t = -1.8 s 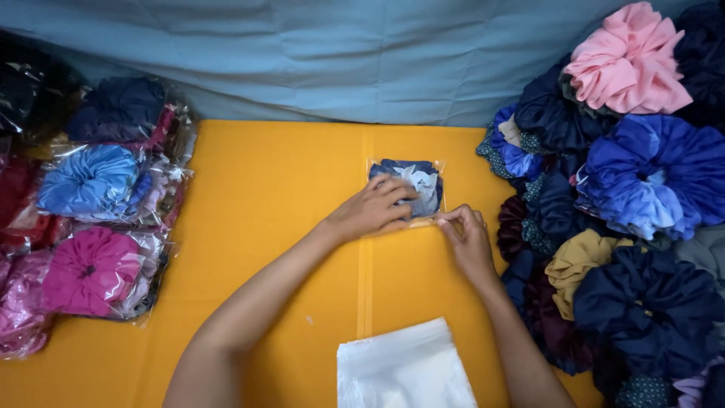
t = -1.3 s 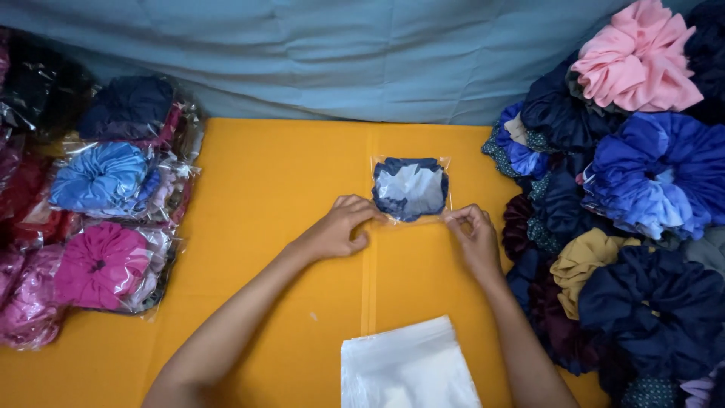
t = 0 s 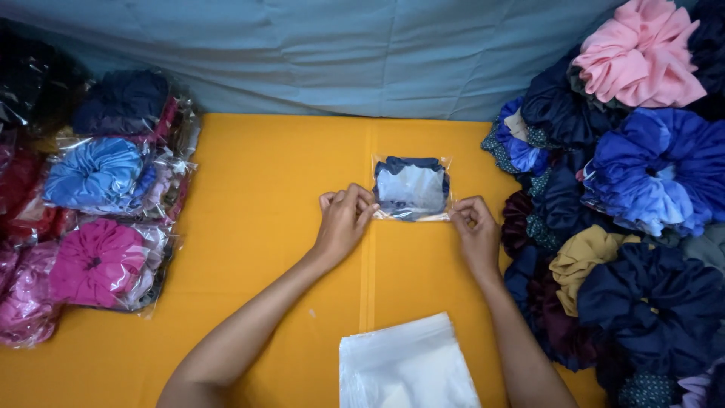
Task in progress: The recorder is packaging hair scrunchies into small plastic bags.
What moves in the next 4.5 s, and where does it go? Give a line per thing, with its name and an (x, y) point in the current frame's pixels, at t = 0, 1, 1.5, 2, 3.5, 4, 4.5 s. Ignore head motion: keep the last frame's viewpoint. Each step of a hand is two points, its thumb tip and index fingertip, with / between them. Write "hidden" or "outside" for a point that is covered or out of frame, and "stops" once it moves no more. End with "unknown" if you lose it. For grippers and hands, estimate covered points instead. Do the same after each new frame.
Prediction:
navy scrunchie in clear plastic bag: (411, 188) (411, 181) (406, 208) stops
left hand: (378, 208)/(370, 204) (380, 205)/(380, 192) (376, 184)/(362, 170) (408, 200)/(406, 176) (407, 207)/(402, 179) stops
right hand: (452, 212)/(456, 209) (450, 206)/(444, 193) (439, 189)/(446, 176) (435, 193)/(443, 177) (410, 218)/(415, 187) stops

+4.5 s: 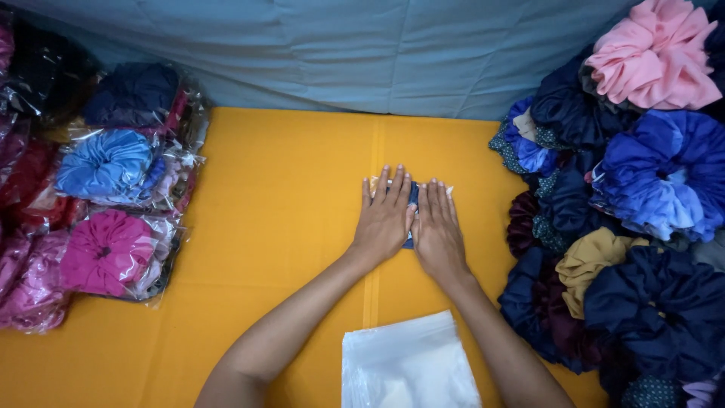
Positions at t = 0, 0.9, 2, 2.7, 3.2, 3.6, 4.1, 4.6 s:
navy scrunchie in clear plastic bag: (412, 211) (413, 212) (410, 213) (409, 213) (410, 213) (405, 216) (404, 222) (387, 220)
left hand: (414, 206)/(409, 178) (414, 207)/(408, 179) (404, 218)/(406, 189) (404, 217)/(407, 187) (405, 217)/(397, 194) (387, 203)/(384, 189) (389, 209)/(374, 185) (368, 203)/(349, 168)
right hand: (416, 218)/(421, 187) (416, 218)/(420, 188) (416, 219)/(420, 190) (410, 218)/(419, 186) (412, 218)/(420, 190) (433, 212)/(428, 183) (430, 217)/(438, 195) (418, 216)/(422, 182)

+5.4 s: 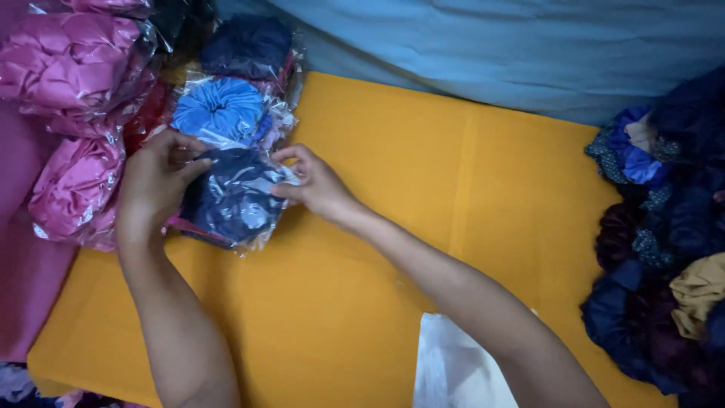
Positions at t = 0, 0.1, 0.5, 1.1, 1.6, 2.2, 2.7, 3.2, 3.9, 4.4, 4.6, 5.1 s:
navy scrunchie in clear plastic bag: (234, 197) (226, 198) (231, 201) (210, 201) (209, 204) (127, 219) stops
navy blue scrunchie: (682, 304) (682, 304) (682, 304) (682, 304) (682, 304) (682, 304) (682, 304) (602, 247) (603, 242) (418, 183) (417, 189) (425, 185)
left hand: (210, 162)/(204, 150) (197, 164)/(195, 153) (216, 179)/(207, 168) (266, 226)/(221, 182) (264, 218)/(219, 180) (332, 215)/(319, 193) (483, 249)/(488, 234) (567, 244)/(556, 218) (557, 234)/(551, 217) (404, 198)/(382, 168) (397, 211)/(377, 189) (398, 222)/(410, 205)
right hand: (268, 190)/(274, 161) (257, 189)/(261, 162) (249, 190)/(254, 165) (248, 187)/(248, 163) (253, 203)/(250, 169) (390, 188)/(393, 151) (639, 194)/(662, 170) (616, 242)/(650, 197) (645, 228)/(678, 198) (436, 216)/(431, 193) (405, 237)/(406, 196) (427, 221)/(419, 210)

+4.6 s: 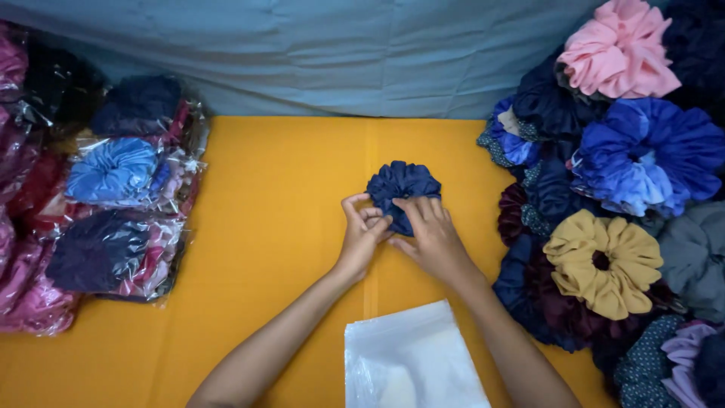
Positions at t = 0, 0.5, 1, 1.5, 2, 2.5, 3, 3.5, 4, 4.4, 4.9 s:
navy blue scrunchie: (403, 195) (411, 191) (414, 191) (411, 190) (418, 186) (421, 191) (419, 189) (422, 190) stops
left hand: (386, 217)/(366, 197) (388, 229)/(398, 211) (392, 219)/(390, 215) (386, 218)/(399, 204) (399, 228)/(407, 219) (402, 228)/(410, 215) (399, 222)/(401, 219) (406, 227)/(407, 219) (407, 231)/(409, 227) (402, 228)/(403, 223) (399, 222)/(402, 214)
right hand: (395, 243)/(394, 203) (417, 226)/(408, 215) (414, 227)/(422, 220) (429, 223)/(418, 220) (425, 225)/(428, 218) (436, 224)/(430, 223) (431, 226)/(433, 226) (415, 229)/(421, 226) (418, 235)/(423, 224) (432, 229)/(435, 228) (429, 231)/(426, 228)

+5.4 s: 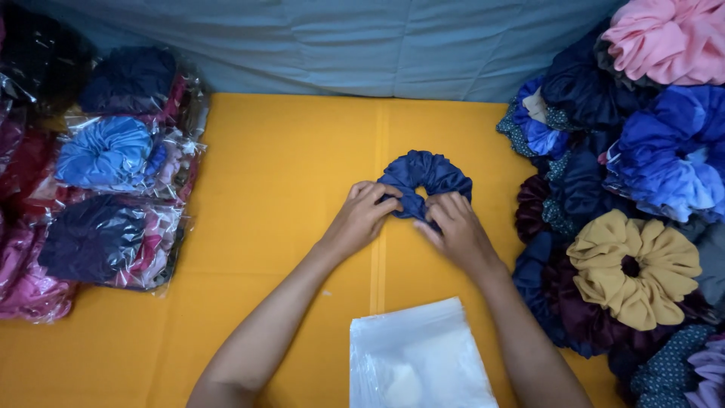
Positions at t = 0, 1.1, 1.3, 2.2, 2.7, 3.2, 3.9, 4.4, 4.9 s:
left hand: (390, 211)/(396, 211) (399, 222)/(402, 216) (396, 218)/(400, 207) (398, 214)/(398, 210) (399, 214)/(401, 207) (394, 216)/(399, 197) (398, 214)/(401, 205) (396, 229)/(404, 205) (393, 223)/(401, 215)
right hand: (417, 223)/(430, 221) (415, 230)/(416, 217) (419, 224)/(418, 216) (436, 220)/(436, 217) (431, 220)/(427, 217) (409, 225)/(409, 204) (432, 215)/(421, 208) (414, 224)/(405, 211) (423, 232)/(407, 218)

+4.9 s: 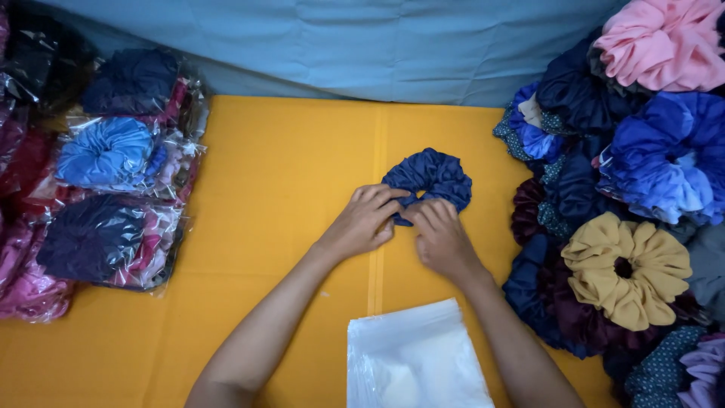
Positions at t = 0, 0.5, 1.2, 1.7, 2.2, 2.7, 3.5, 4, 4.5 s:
navy blue scrunchie: (426, 186) (418, 188) (418, 187) (418, 183) (419, 180) (420, 183) (418, 182) (410, 183) (409, 182)
right hand: (421, 233)/(405, 219) (425, 230)/(421, 217) (403, 234)/(409, 218) (427, 225)/(424, 218) (435, 216)/(431, 213) (425, 222)/(430, 213) (432, 215)/(429, 210) (420, 222)/(417, 211) (422, 217)/(418, 205)

